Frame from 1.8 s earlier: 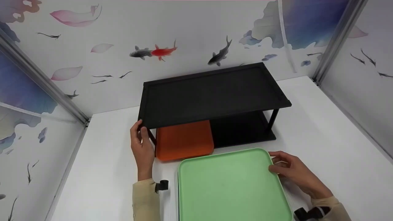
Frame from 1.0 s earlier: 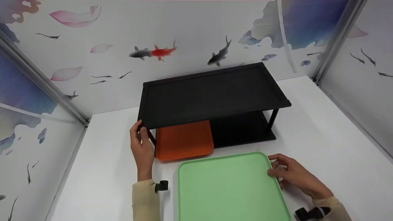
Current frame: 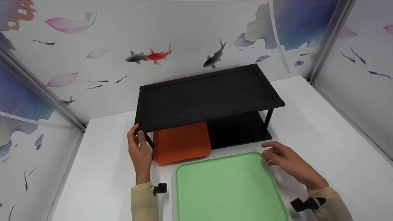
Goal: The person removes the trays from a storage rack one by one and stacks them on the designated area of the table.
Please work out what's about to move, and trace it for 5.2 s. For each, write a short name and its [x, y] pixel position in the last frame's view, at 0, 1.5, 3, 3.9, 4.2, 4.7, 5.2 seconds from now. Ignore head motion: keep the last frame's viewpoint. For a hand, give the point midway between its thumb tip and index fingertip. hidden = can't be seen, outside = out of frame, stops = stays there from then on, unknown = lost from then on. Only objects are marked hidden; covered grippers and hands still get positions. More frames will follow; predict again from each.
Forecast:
orange tray: [181, 138] [181, 136] [210, 134] [239, 139] [242, 139] [243, 141] [241, 143]
right hand: [263, 150] [206, 147] [243, 133] [282, 140] [286, 140] stops

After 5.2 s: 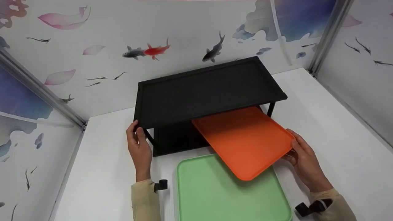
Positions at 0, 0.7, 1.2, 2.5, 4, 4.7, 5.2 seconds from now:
orange tray: [242, 138] [242, 140] [242, 143] [241, 149] [240, 155] [240, 157] [240, 159]

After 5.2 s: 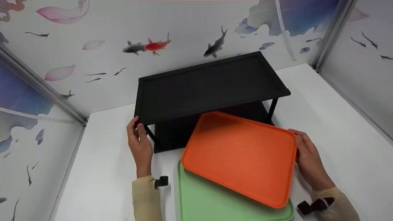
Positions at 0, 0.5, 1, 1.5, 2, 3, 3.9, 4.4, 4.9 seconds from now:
orange tray: [241, 156] [241, 158] [241, 161] [241, 163] [241, 165] [241, 171] [242, 174] stops
right hand: [293, 134] [292, 134] [291, 134] [290, 134] [289, 134] [286, 135] [284, 136] [283, 137] [277, 142]

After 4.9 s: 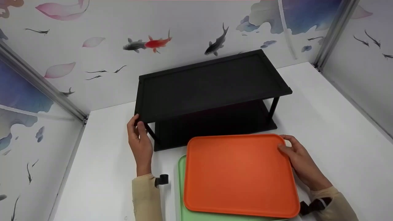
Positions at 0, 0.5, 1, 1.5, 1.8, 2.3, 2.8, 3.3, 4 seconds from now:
orange tray: [240, 174] [237, 174] [237, 175] [237, 178] [237, 178] [238, 182] [235, 183] stops
right hand: [278, 141] [277, 140] [277, 140] [275, 141] [275, 142] [274, 143] [271, 147] stops

